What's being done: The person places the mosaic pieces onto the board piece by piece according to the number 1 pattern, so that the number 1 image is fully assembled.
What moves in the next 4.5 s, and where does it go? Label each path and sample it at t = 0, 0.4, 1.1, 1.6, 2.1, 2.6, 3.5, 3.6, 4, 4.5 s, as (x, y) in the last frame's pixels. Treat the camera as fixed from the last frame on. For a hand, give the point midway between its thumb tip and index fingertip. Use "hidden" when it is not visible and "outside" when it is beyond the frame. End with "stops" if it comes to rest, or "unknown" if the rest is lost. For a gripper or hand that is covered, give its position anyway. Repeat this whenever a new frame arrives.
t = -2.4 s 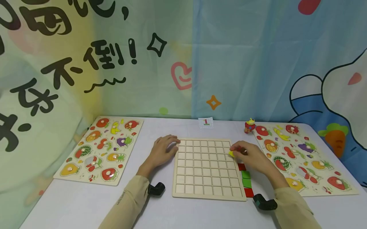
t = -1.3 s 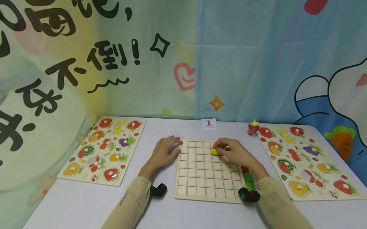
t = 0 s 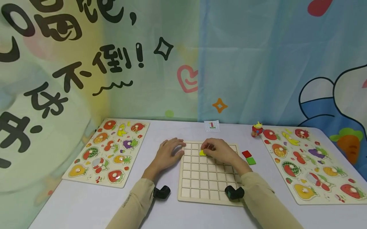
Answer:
red square tile: (247, 154) (247, 154) (247, 154) (246, 153) (246, 153) (245, 153) (247, 153) (247, 153) (245, 152) (239, 150)
right hand: (206, 149) (206, 151) (218, 149) (232, 148) (244, 149) (247, 150) (248, 153) (248, 152) (245, 150) (240, 149)

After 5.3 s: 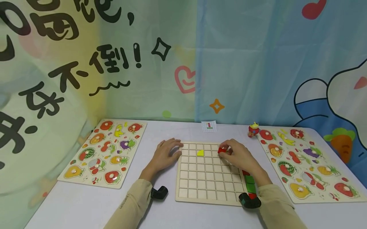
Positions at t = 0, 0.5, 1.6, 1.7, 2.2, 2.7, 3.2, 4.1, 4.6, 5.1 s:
red square tile: (222, 150) (216, 151) (208, 152) stops
right hand: (223, 150) (217, 150) (211, 152) (210, 152) (210, 152) (215, 151) (223, 153) (239, 159) (245, 167) (246, 169)

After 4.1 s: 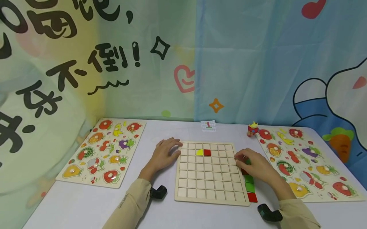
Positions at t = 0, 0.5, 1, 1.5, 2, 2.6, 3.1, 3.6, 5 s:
red square tile: (245, 172) (244, 170) (245, 169) (246, 168) (247, 168) (243, 165) (236, 164) (228, 161) (211, 156)
right hand: (238, 159) (244, 166) (245, 168) (246, 168) (246, 168) (242, 164) (236, 163) (228, 160) (212, 156)

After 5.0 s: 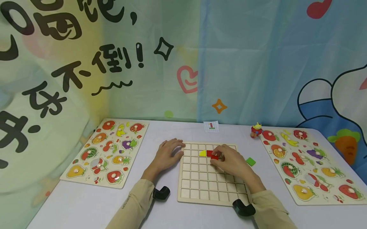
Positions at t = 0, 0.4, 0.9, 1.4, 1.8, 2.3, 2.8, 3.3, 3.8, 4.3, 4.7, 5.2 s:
red square tile: (256, 199) (256, 199) (256, 199) (256, 199) (256, 199) (256, 199) (256, 199) (256, 199) (256, 200) (257, 199) (258, 196) (251, 187)
green square tile: (255, 181) (255, 181) (255, 181) hidden hidden hidden (253, 181) (255, 176) (257, 171) stops
green square tile: (254, 189) (254, 189) (254, 189) (254, 189) (254, 189) (254, 189) (253, 188) (254, 179) (256, 179) (256, 179) (256, 179) hidden
right hand: (215, 157) (212, 158) (212, 159) (218, 157) (227, 160) (241, 170) (254, 181) (255, 176) (258, 193) (261, 197) (263, 194) (255, 187)

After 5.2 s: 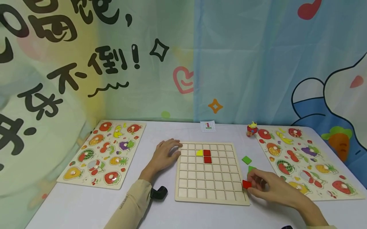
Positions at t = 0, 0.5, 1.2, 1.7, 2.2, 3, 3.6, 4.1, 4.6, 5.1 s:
red square tile: (247, 184) (235, 177) (224, 170) (217, 167) (211, 167) (209, 167) stops
right hand: (251, 184) (240, 177) (228, 170) (222, 167) (217, 166) (215, 167) (215, 165) (230, 159) (247, 158) (249, 159)

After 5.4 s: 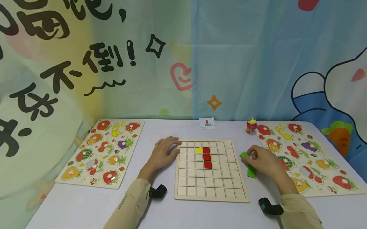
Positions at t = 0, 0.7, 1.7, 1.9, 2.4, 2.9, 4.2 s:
green square tile: (244, 156) (232, 157) (218, 161) (215, 163) (208, 166) (202, 170) (200, 172)
right hand: (247, 155) (234, 156) (220, 161) (218, 162) (211, 166) (206, 169) (229, 163)

